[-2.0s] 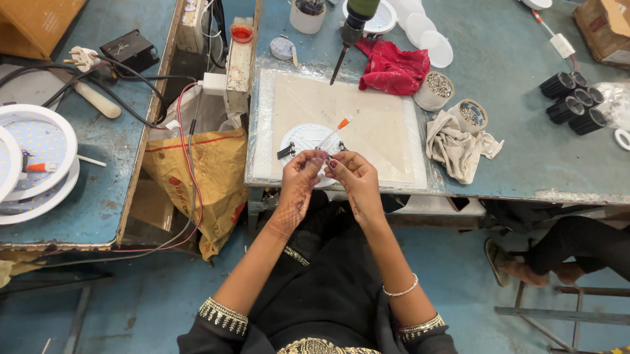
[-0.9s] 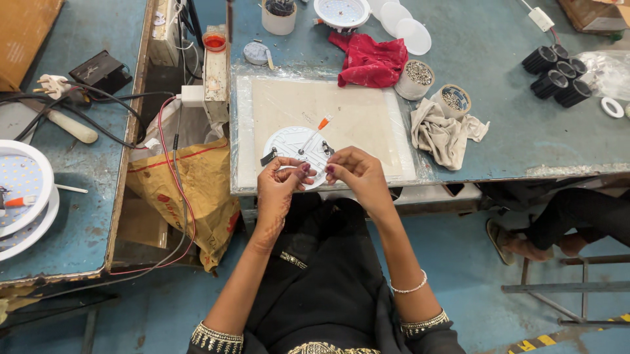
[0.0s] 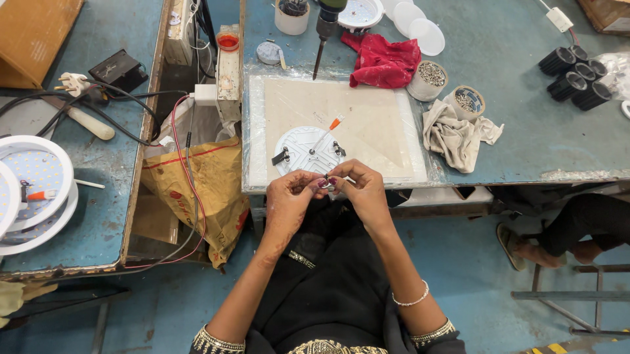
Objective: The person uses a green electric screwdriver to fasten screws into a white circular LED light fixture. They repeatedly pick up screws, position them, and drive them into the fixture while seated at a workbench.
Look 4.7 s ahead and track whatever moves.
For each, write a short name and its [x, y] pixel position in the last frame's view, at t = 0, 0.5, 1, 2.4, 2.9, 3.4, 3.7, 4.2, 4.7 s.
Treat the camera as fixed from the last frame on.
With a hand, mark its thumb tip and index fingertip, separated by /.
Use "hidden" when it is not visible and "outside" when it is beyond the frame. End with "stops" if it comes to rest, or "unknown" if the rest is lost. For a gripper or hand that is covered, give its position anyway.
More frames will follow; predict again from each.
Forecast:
green electric screwdriver: [330, 14] [330, 14] [330, 14] [342, 4] [338, 6] [340, 11] [343, 3] [350, 9] [352, 13]
small black cable clamp: [327, 181] [323, 184] [297, 144] [291, 123] [291, 123] [291, 123] [292, 122] [296, 123] [298, 123]
left hand: [319, 181]/[323, 178] [318, 183]/[321, 181] [295, 147]/[295, 140] [290, 127]/[289, 122] [289, 127]/[288, 121] [290, 126]/[288, 122] [291, 125]/[287, 118] [290, 127]/[293, 122] [294, 128]/[295, 121]
right hand: [332, 180]/[331, 174] [330, 184]/[328, 178] [329, 151]/[325, 145] [359, 13]/[320, 16] [356, 15]/[317, 18] [357, 20]/[317, 21] [360, 8]/[319, 12] [368, 12]/[327, 17] [368, 15]/[328, 19]

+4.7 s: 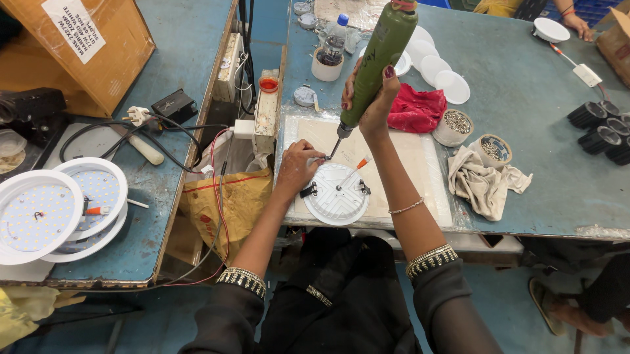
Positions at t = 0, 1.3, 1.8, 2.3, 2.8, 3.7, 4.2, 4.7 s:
green electric screwdriver: [377, 67] [378, 67] [409, 87] [402, 96] [401, 100] [392, 100] [383, 106] [373, 104]
right hand: [392, 68]/[357, 71] [394, 69]/[357, 70] [429, 96]/[377, 96] [424, 108]/[374, 107] [428, 117]/[371, 119] [418, 112]/[366, 113] [408, 121]/[358, 120] [397, 112]/[352, 113]

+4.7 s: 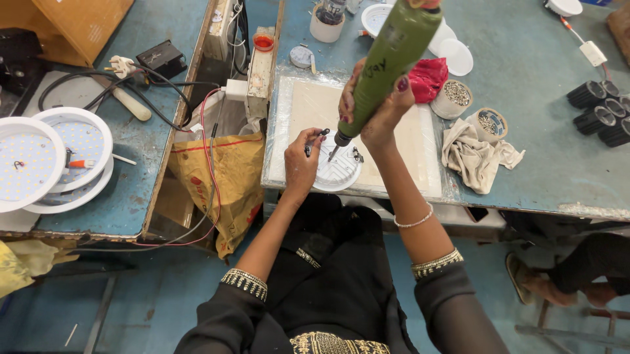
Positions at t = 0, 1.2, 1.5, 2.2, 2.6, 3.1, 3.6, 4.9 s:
green electric screwdriver: [384, 67] [366, 29] stops
small black cable clamp: [325, 132] [351, 151] [356, 151] [364, 155] [364, 155] [344, 152] stops
left hand: [320, 139]/[319, 132] [345, 150]/[345, 147] [328, 146]/[321, 127] [340, 161]/[343, 157] [328, 178]/[340, 168] [327, 181]/[339, 169] [330, 180]/[340, 168] [337, 156]/[336, 153]
right hand: [412, 77]/[362, 75] [358, 157]/[357, 148] [361, 154]/[359, 146] [367, 159]/[368, 151] [367, 160]/[367, 151] [349, 155]/[347, 148] [344, 159]/[343, 155] [352, 155]/[345, 152]

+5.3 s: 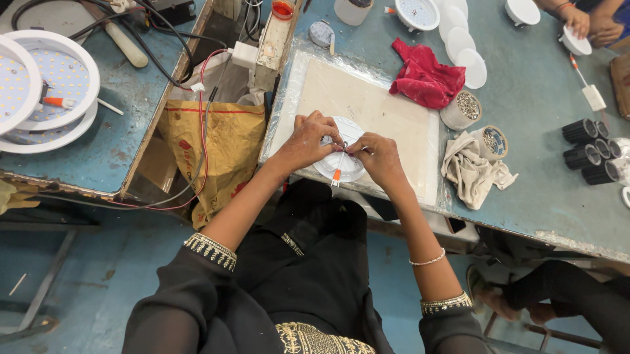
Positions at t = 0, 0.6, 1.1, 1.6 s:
green electric screwdriver: [405, 21] [405, 21] outside [460, 45]
right hand: [355, 152]/[349, 149] [370, 120]/[369, 111] outside [484, 53]/[431, 54]

